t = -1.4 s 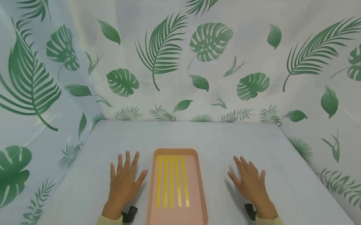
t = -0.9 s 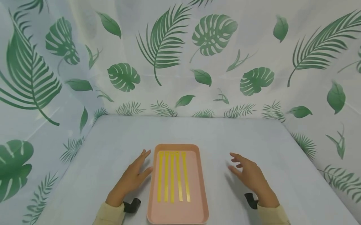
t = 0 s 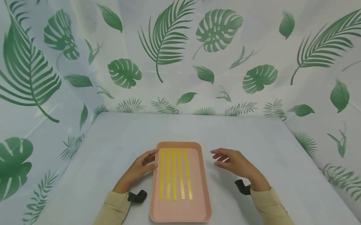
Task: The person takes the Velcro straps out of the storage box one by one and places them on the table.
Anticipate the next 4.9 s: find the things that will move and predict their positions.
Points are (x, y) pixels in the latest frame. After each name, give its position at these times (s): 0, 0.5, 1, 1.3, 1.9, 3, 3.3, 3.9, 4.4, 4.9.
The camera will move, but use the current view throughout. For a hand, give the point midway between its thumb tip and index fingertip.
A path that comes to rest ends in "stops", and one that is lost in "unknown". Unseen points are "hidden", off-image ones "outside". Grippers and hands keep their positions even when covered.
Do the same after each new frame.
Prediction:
yellow Velcro strap: (162, 174) (162, 174) (162, 174) (162, 174) (162, 174) (162, 174) (161, 174) (160, 168) (160, 156) (168, 149)
right hand: (218, 158) (209, 156) (196, 157) (189, 157) (174, 158) (166, 163) (168, 163) (166, 161) (167, 153) (177, 148)

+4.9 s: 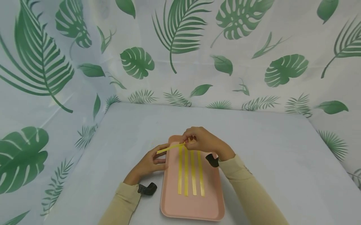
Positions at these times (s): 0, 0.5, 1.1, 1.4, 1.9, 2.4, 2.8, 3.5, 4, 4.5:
yellow Velcro strap: (180, 145) (197, 142) (221, 137) (230, 138) (232, 145) (231, 149) (232, 150) (219, 146) stops
right hand: (190, 145) (203, 144) (223, 137) (230, 137) (232, 144) (231, 147) (231, 150) (232, 144) (228, 141) (219, 142)

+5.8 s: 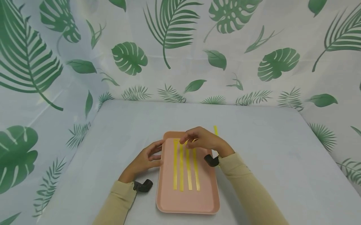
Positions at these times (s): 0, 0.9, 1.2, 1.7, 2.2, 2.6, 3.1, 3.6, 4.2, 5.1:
yellow Velcro strap: (175, 164) (175, 164) (175, 164) (175, 164) (174, 164) (175, 162) (170, 147) (176, 141) (184, 137) (205, 139)
right hand: (190, 145) (181, 150) (180, 151) (180, 155) (181, 154) (180, 152) (178, 146) (183, 142) (191, 140) (210, 139)

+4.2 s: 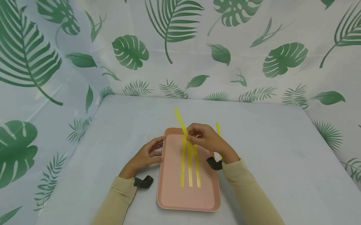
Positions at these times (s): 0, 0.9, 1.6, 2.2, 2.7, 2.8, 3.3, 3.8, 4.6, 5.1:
yellow Velcro strap: (186, 134) (210, 136) (228, 139) (236, 142) (238, 143) (239, 143) (239, 144) (222, 137) stops
right hand: (193, 138) (213, 136) (228, 139) (234, 142) (236, 143) (236, 143) (235, 144) (236, 141) (227, 136) (218, 135)

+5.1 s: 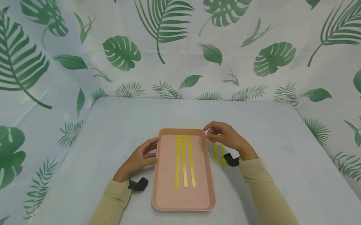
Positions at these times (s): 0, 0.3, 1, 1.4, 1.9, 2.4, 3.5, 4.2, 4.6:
right hand: (211, 134) (207, 134) (194, 140) (188, 143) (182, 149) (182, 152) (182, 155) (184, 154) (189, 157)

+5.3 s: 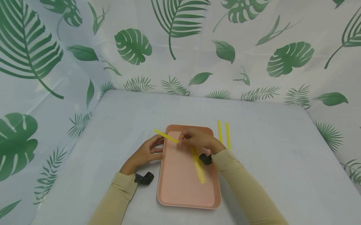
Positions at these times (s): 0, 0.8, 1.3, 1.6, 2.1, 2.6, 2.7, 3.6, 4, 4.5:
yellow Velcro strap: (179, 142) (180, 146) (183, 144) (187, 140) (203, 137) (220, 138) (222, 138) (239, 143) (239, 146) (238, 147)
right hand: (187, 144) (187, 146) (189, 143) (194, 142) (209, 140) (226, 140) (228, 140) (244, 142) (244, 145) (245, 148)

